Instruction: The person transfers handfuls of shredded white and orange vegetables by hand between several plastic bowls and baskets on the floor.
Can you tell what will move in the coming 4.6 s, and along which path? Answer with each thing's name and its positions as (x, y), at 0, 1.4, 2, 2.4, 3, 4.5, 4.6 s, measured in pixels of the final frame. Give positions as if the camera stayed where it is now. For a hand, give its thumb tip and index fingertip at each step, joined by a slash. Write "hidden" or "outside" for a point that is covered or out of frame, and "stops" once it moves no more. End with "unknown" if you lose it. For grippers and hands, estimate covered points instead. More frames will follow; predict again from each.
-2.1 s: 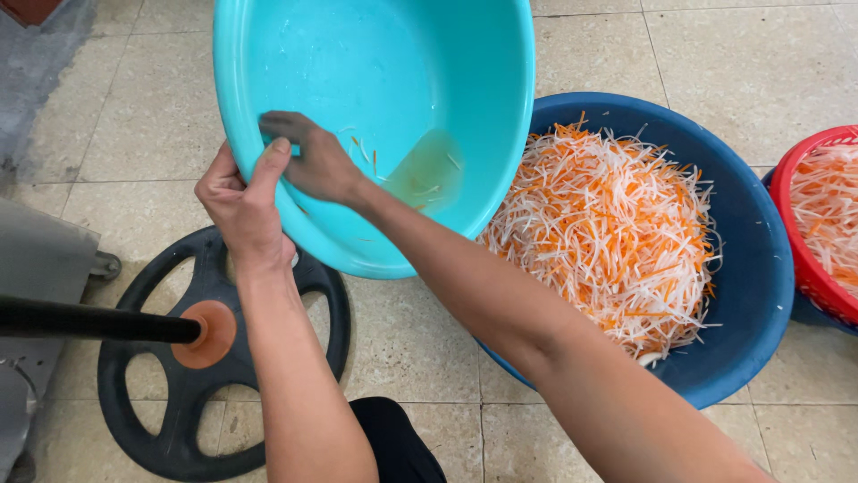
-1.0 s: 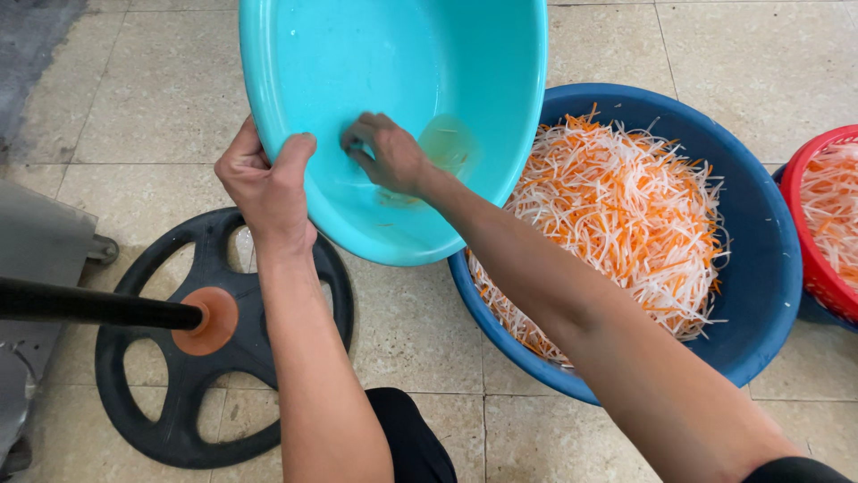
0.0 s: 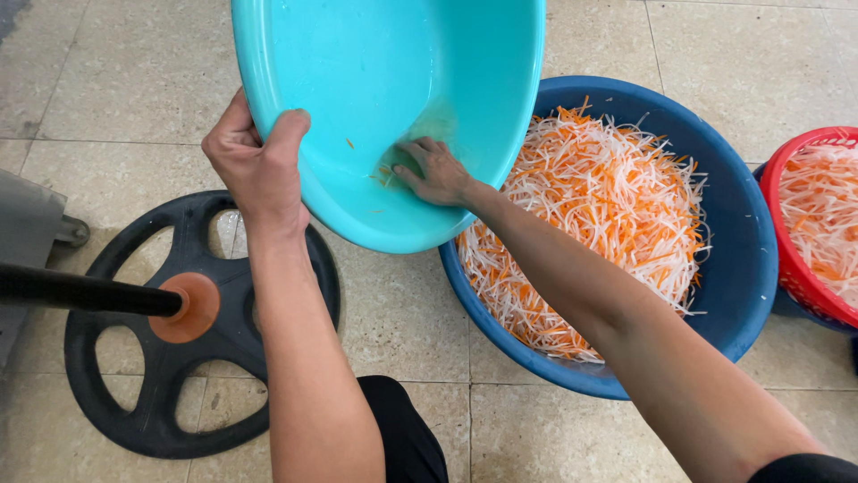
turquoise plastic basin: (389, 97) (367, 91) (376, 90) (376, 92) (374, 100) (338, 81) (334, 77)
left hand: (296, 119)/(297, 95) (285, 122)/(290, 123) (292, 122)/(299, 113) (290, 117)/(295, 116) (284, 113)/(289, 113) (277, 133)/(275, 130) (272, 132)/(269, 124)
right hand: (398, 171)/(400, 145) (364, 214)/(349, 203) (511, 212)/(516, 212) (441, 146)/(437, 137) (466, 180)/(454, 183) (557, 196)/(551, 176) (598, 188)/(589, 170)

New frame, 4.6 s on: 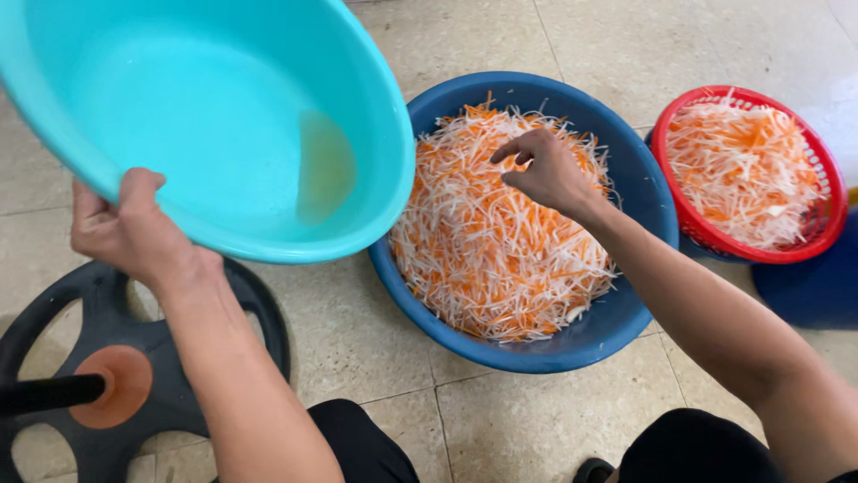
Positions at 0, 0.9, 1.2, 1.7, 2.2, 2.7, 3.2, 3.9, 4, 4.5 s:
turquoise plastic basin: (208, 114) (532, 49) (787, 127) outside outside outside outside stops
dark blue bucket: (808, 275) (808, 275) (808, 275) (808, 275) (808, 275) (808, 275) (808, 275) outside outside (797, 330)
left hand: (149, 182)/(142, 176) (345, 100)/(394, 97) (547, 134)/(539, 118) (732, 235)/(724, 217) (727, 212)/(722, 215) (705, 204)/(697, 211) (675, 203)/(661, 199) (708, 211)/(701, 214) (706, 218)/(700, 219) (721, 249)/(709, 238)
right hand: (507, 178)/(496, 162) (648, 178)/(643, 170) outside outside outside outside (793, 252)/(779, 259) outside outside (784, 402)/(759, 404)

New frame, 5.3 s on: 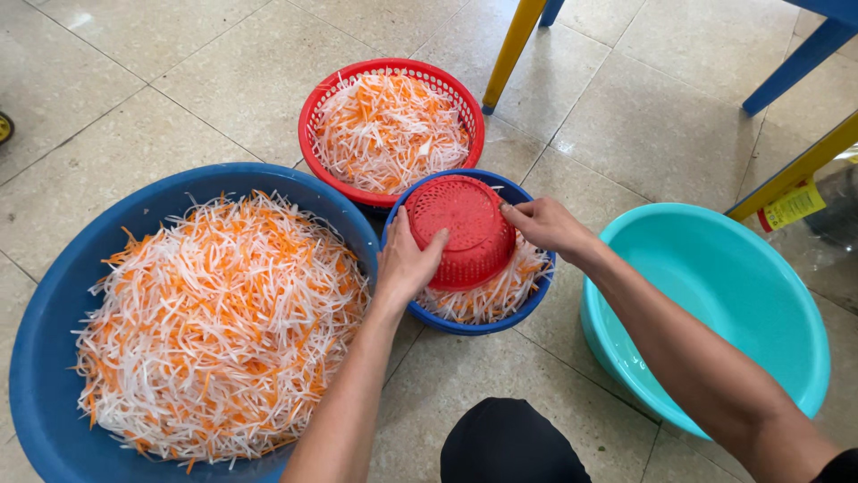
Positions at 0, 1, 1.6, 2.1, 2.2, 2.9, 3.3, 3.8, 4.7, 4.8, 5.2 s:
small red plastic basket: (460, 231) (490, 155) outside outside outside (388, 154) (522, 130) outside hidden hidden hidden
left hand: (443, 232)/(394, 205) (386, 161)/(403, 145) (526, 177)/(532, 170) (568, 180)/(570, 176) (600, 198)/(599, 193) (339, 176)/(309, 151) (457, 165)/(418, 137) (706, 211)/(696, 199) (566, 153)/(570, 148) (506, 151)/(514, 143) (382, 242)/(381, 234)
right hand: (505, 207)/(511, 222) (556, 155)/(538, 164) outside outside outside (491, 253)/(496, 233) (531, 232)/(537, 168) outside outside (854, 331)/outside (484, 318)/(416, 244)

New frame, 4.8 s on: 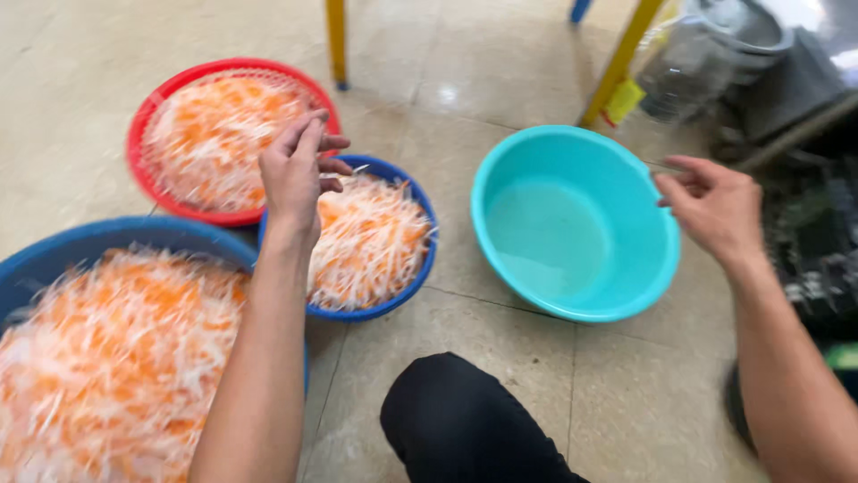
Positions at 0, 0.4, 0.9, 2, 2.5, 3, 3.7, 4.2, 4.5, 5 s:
handful of shredded vegetables: hidden hidden (322, 241) (272, 210) (90, 340) hidden hidden hidden hidden hidden
left hand: (316, 124)/(327, 112) (236, 258)/(238, 248) (283, 348)/(264, 335) (22, 382)/(23, 352) outside (14, 384)/(4, 361) (283, 224)/(290, 214) (244, 233)/(245, 217) (215, 259)/(218, 238) (234, 266)/(239, 247)
right hand: (659, 180)/(666, 162) (374, 288)/(279, 245) (354, 281)/(279, 252) (300, 226)/(259, 194) (130, 354)/(50, 332) (54, 282)/(45, 271) (431, 270)/(423, 268) (441, 210)/(440, 205) (384, 243)/(360, 231) (385, 271)/(305, 276)

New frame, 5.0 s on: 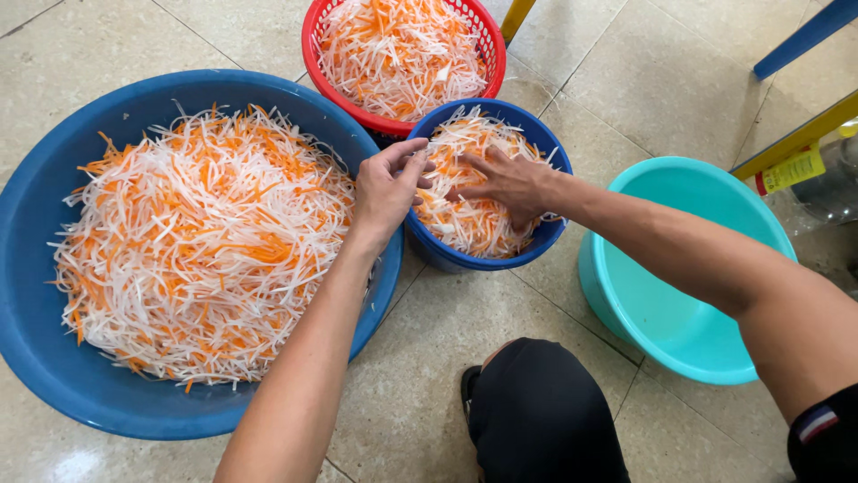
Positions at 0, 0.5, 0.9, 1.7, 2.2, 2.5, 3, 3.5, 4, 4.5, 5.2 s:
handful of shredded vegetables: (480, 185) (472, 175) (475, 158) (280, 156) (209, 262) hidden hidden hidden hidden hidden hidden
left hand: (423, 152)/(425, 140) (413, 154)/(419, 143) (410, 141)/(411, 131) (65, 170)/(82, 152) (37, 207)/(38, 189) (35, 211)/(46, 190) (19, 214)/(48, 193) outside/(30, 209) (6, 233)/(42, 216) (98, 203)/(134, 191) (310, 155)/(326, 141)
right hand: (522, 228)/(448, 198) (493, 201)/(459, 170) (501, 177)/(462, 142) (300, 191)/(253, 150) (237, 307)/(160, 240) (293, 338)/(213, 346) (228, 246)/(166, 196) (207, 185)/(162, 163) (232, 348)/(174, 332) (245, 271)/(218, 254) (456, 202)/(430, 128)

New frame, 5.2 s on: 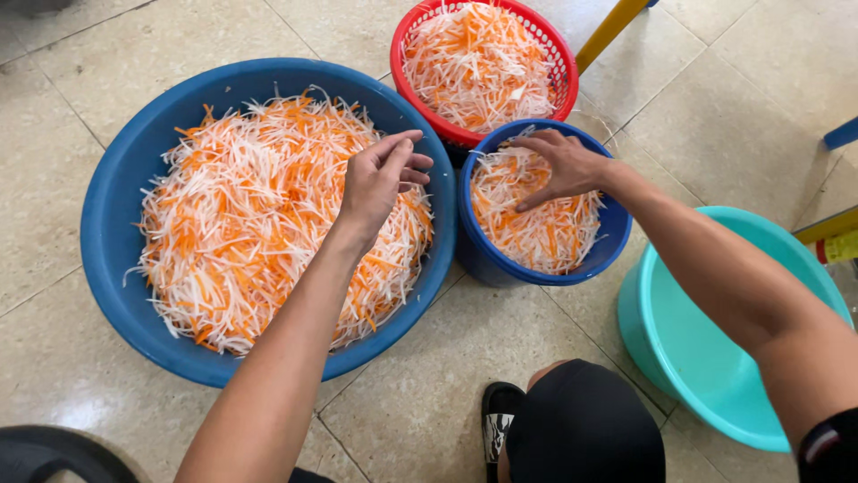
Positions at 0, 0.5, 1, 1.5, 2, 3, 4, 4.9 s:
handful of shredded vegetables: hidden (534, 207) (556, 176) (566, 169) (580, 123) (281, 136) hidden hidden
left hand: (406, 141)/(420, 132) (418, 141)/(430, 139) (446, 140)/(458, 139) (438, 137)/(455, 139) (393, 127)/(412, 126) (208, 151)/(203, 142) (378, 131)/(392, 136) (371, 141)/(383, 141)
right hand: (521, 213)/(508, 141) (530, 259)/(501, 185) (560, 204)/(547, 154) (574, 197)/(567, 157) (585, 157)/(578, 107) (303, 139)/(285, 95) (509, 243)/(518, 161) (526, 213)/(530, 163)

